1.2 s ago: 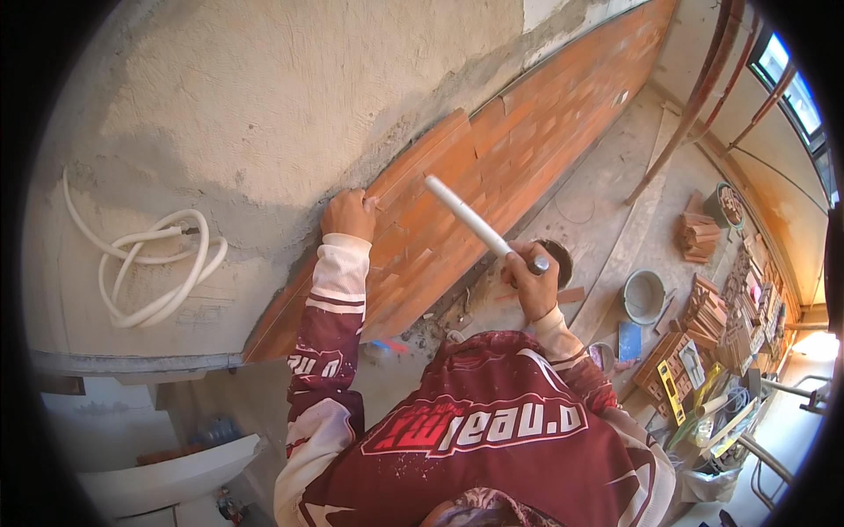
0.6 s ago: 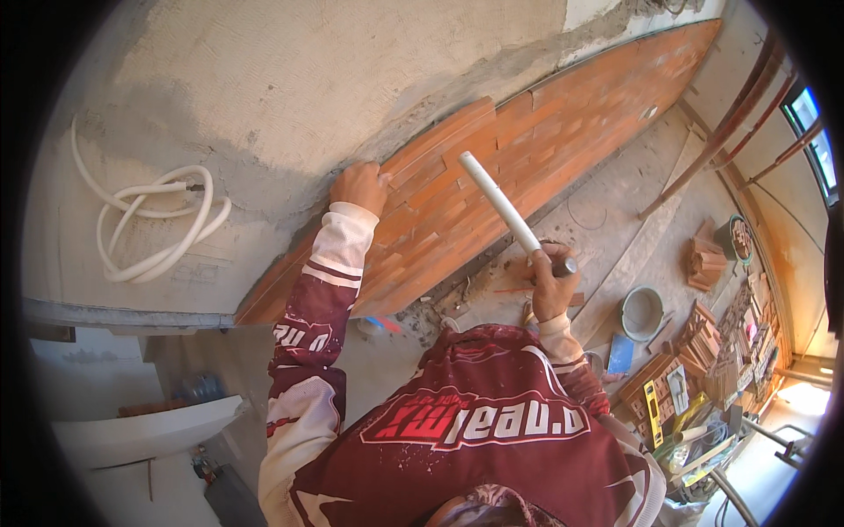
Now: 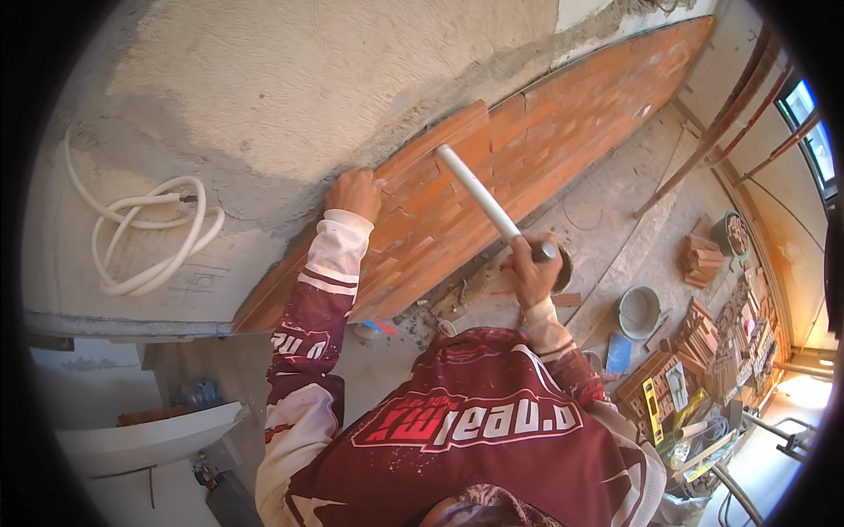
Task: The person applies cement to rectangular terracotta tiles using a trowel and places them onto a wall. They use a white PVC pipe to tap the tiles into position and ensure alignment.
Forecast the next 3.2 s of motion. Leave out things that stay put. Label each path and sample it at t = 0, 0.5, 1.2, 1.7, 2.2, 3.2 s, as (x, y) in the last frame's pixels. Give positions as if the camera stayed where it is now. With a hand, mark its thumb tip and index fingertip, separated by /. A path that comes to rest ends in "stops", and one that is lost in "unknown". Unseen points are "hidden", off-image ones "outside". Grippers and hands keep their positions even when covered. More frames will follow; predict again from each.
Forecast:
hammer with white PVC pipe handle: (489, 206) (515, 191) (513, 198) (497, 195) (478, 202) (460, 235)
right hand: (518, 238)/(521, 242) (541, 225)/(541, 231) (535, 229)/(536, 235) (529, 226)/(530, 233) (513, 234)/(515, 238) (499, 258)/(501, 261)

